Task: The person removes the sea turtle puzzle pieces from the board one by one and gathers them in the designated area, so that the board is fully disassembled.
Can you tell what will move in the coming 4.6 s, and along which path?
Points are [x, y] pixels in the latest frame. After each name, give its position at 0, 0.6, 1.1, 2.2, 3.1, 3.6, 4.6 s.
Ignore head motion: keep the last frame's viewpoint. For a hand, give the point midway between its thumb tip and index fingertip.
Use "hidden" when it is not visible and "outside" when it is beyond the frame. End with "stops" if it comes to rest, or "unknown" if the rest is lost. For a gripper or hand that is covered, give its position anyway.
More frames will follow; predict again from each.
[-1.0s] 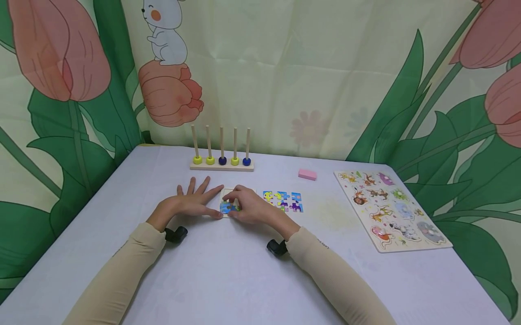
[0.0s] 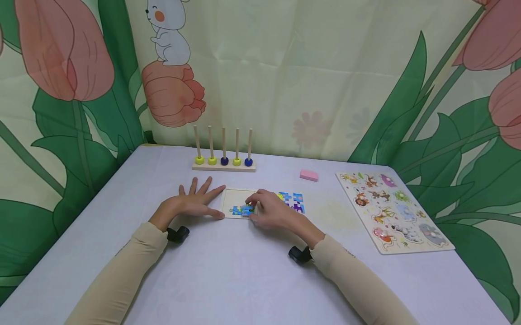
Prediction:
blue corner puzzle piece: [247, 210] [267, 217] [270, 219] [270, 219] [270, 219] [270, 219] hidden
right hand: [250, 211] [272, 218] [275, 221] [275, 222] [274, 222] [271, 220] [241, 209]

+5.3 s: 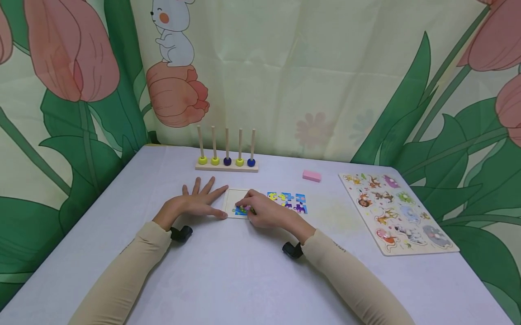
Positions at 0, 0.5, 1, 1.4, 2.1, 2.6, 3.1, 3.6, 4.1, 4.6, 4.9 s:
blue and green edge puzzle piece: [241, 211] [241, 211] [240, 211] [240, 211] [240, 210] [240, 210] [241, 210] [244, 211] [260, 212] [281, 215] [288, 219]
right hand: [243, 210] [243, 211] [243, 211] [243, 210] [241, 212] [241, 212] [241, 212] [244, 214] [260, 215] [280, 219] [290, 224]

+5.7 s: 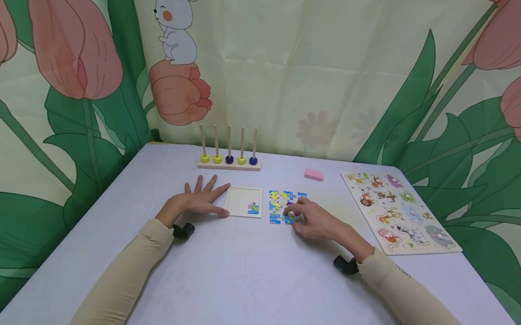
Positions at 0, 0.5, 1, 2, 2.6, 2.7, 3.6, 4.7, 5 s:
right hand: [292, 223] [291, 223] [291, 223] [262, 212] [257, 210] [257, 211] [256, 210] [257, 210] [266, 211]

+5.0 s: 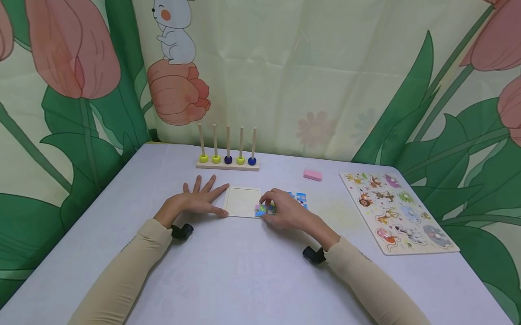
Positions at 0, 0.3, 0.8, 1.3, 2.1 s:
blue, green and pink corner puzzle piece: [261, 210] [273, 214] [293, 216] [305, 219] [305, 220]
right hand: [265, 212] [276, 216] [297, 221] [309, 222] [309, 223]

